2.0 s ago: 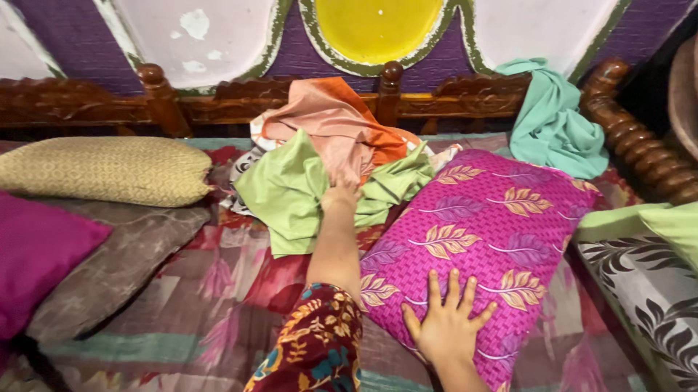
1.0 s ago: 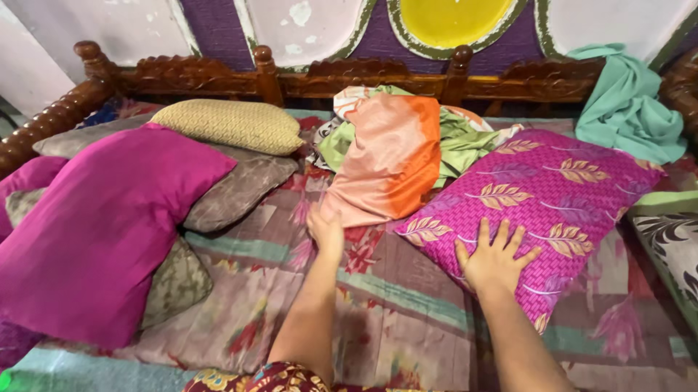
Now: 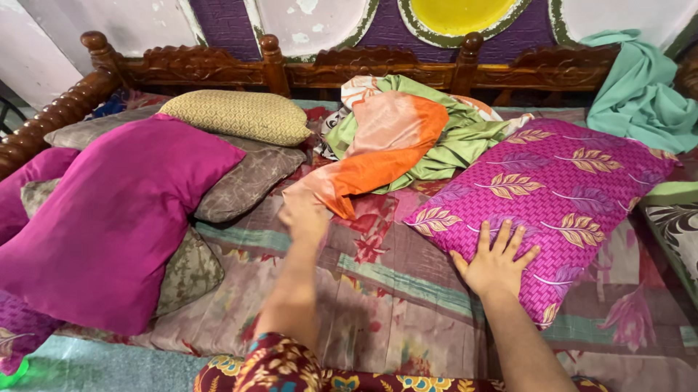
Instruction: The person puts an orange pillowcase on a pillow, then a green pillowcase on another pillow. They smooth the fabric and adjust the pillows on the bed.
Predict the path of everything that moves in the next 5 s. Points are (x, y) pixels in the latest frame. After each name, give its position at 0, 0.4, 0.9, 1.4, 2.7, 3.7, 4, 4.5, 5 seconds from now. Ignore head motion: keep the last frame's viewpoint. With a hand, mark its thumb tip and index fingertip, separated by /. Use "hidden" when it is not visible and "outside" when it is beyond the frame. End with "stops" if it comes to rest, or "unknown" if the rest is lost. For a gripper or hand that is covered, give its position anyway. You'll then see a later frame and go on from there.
orange and peach pillowcase: (384, 146) (389, 149) (386, 195) (338, 240) (352, 157) (341, 174) (369, 182) (355, 187) (315, 200)
left hand: (318, 203)/(308, 189) (372, 207)/(377, 198) (393, 269)/(396, 254) (318, 226)/(325, 218) (260, 143)/(242, 127) (347, 223)/(342, 216) (325, 222)/(330, 226) (283, 142)/(278, 122) (315, 114)/(310, 101)
right hand: (453, 252)/(489, 220) (456, 252)/(493, 220) (443, 256)/(467, 223) (437, 207)/(440, 203) (385, 218)/(389, 215) (381, 157)/(373, 143) (432, 149)/(434, 149) (460, 167)/(461, 153) (347, 257)/(344, 221)

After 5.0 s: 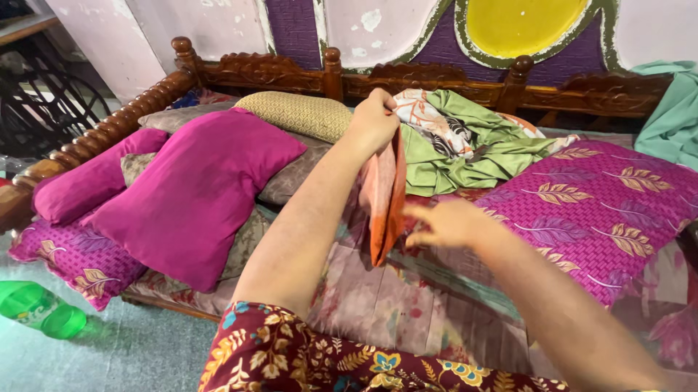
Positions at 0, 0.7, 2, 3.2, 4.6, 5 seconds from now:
orange and peach pillowcase: (382, 191) (396, 185) (426, 98) (404, 184) (415, 185) (415, 185)
magenta leaf-patterned pillow: (583, 212) (583, 212) (583, 212) (549, 221) (567, 301) (567, 324)
left hand: (393, 115)/(389, 103) (364, 108)/(366, 106) (325, 93)/(324, 62) (387, 256)/(385, 238) outside (462, 259)/(466, 252)
right hand: (410, 242)/(406, 212) (430, 242)/(444, 228) (504, 119)/(512, 87) (472, 204)/(491, 203) (626, 236)/(626, 233) (513, 231)/(530, 232)

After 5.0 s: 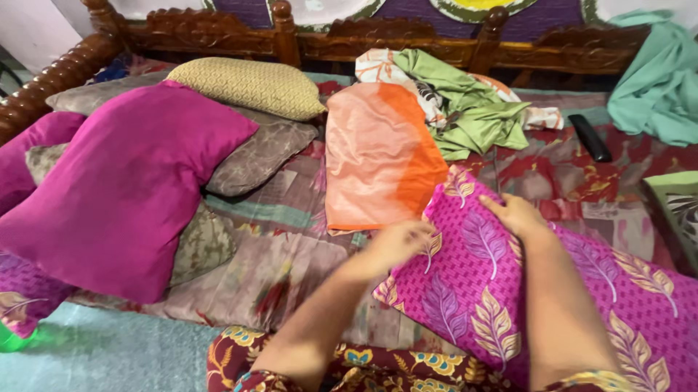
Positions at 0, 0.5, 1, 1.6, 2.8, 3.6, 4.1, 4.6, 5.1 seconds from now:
orange and peach pillowcase: (378, 158) (386, 150) (391, 144) (393, 145) (378, 140) (380, 148) (379, 139) (373, 130) (371, 135)
magenta leaf-patterned pillow: (534, 299) (556, 306) (558, 306) (550, 282) (518, 267) (524, 262) (532, 271) (548, 269) (536, 269)
left hand: (428, 240)/(433, 231) (404, 207)/(405, 207) (432, 183)/(429, 183) (376, 222)/(377, 214) (359, 217)/(360, 217) (395, 238)/(388, 228) (409, 193)/(392, 174) (417, 136)/(412, 132) (430, 134)/(432, 130)
right hand: (483, 200)/(501, 199) (468, 222)/(469, 220) (470, 211)/(476, 213) (516, 180)/(523, 186) (422, 257)/(403, 241) (487, 183)/(519, 171) (486, 208)/(515, 187) (476, 220)/(495, 195) (478, 169)/(476, 168)

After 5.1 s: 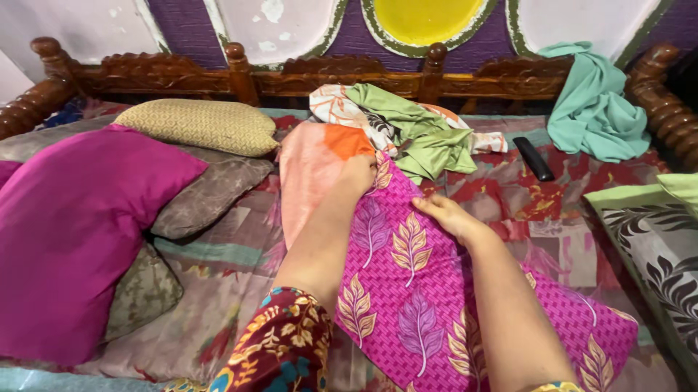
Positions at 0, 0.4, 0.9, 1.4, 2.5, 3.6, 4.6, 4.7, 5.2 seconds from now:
orange and peach pillowcase: (320, 169) (318, 164) (321, 179) (325, 191) (321, 194) (347, 148) (362, 189) stops
magenta leaf-patterned pillow: (464, 299) (459, 309) (462, 319) (473, 319) (454, 303) (490, 232) (480, 291) (483, 290) (476, 282)
left hand: (375, 167)/(378, 163) (369, 169)/(368, 167) (412, 203)/(412, 201) (355, 244)/(353, 235) (329, 278)/(322, 284) (383, 243)/(373, 217) (353, 254)/(343, 253) (352, 255)/(346, 253) (372, 269)/(365, 254)
right hand: (414, 200)/(417, 198) (381, 235)/(374, 199) (369, 229)/(372, 208) (397, 227)/(410, 217) (360, 281)/(356, 252) (481, 203)/(508, 202) (379, 278)/(384, 250) (383, 274)/(388, 249) (382, 256)/(391, 228)

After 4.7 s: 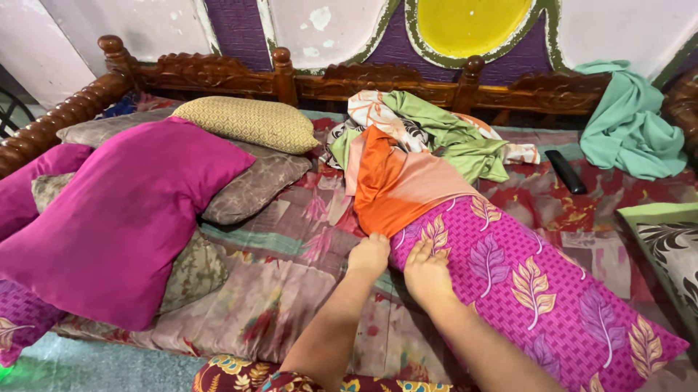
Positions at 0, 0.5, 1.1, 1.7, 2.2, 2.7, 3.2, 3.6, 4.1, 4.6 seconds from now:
orange and peach pillowcase: (401, 182) (406, 179) (405, 182) (378, 166) (401, 185) (415, 194) (419, 195) (413, 201) (412, 200) (425, 153)
magenta leaf-patterned pillow: (518, 283) (513, 274) (506, 281) (492, 296) (503, 296) (496, 292) (503, 289) (497, 280) (482, 274) (514, 228)
left hand: (386, 245)/(380, 242) (409, 256)/(403, 242) (398, 260)/(392, 244) (432, 177)/(432, 169) (439, 219)/(445, 204) (384, 269)/(377, 262) (392, 266)/(386, 268) (416, 288)/(406, 288) (404, 300)/(427, 264) (421, 273)/(432, 247)
right hand: (418, 263)/(424, 240) (421, 244)/(429, 219) (493, 223)/(530, 217) (439, 247)/(467, 219) (461, 233)/(495, 219) (498, 236)/(510, 224) (433, 295)/(436, 270) (427, 268)/(432, 250) (530, 254)/(545, 269) (523, 204)/(545, 222)

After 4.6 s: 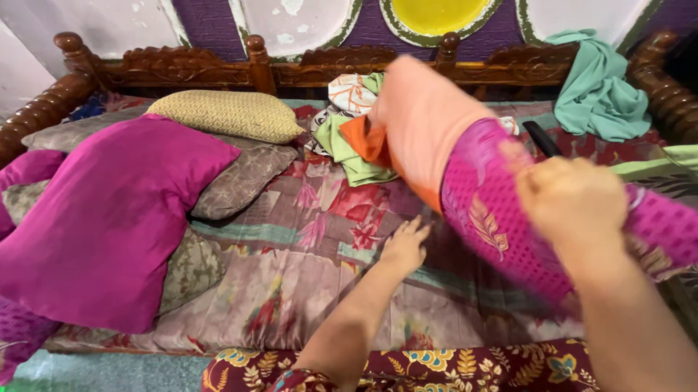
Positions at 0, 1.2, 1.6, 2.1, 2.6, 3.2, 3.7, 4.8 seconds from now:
orange and peach pillowcase: (420, 131) (386, 191) (385, 186) (380, 193) (359, 171) (378, 183) (394, 192) (385, 186)
magenta leaf-patterned pillow: (513, 196) (476, 246) (466, 245) (460, 244) (449, 244) (453, 251) (446, 248) (446, 229)
left hand: (420, 252)/(429, 225) (403, 269)/(399, 264) (408, 268)/(402, 264) (396, 269)/(387, 270) (433, 188)/(435, 163) (476, 226)/(482, 214) (391, 276)/(379, 270) (406, 283)/(398, 285)
right hand: (520, 172)/(542, 187) (424, 264)/(428, 242) (436, 251)/(437, 229) (495, 210)/(515, 211) (455, 232)/(484, 230) (482, 225)/(499, 226) (511, 218)/(524, 222) (412, 263)/(417, 249)

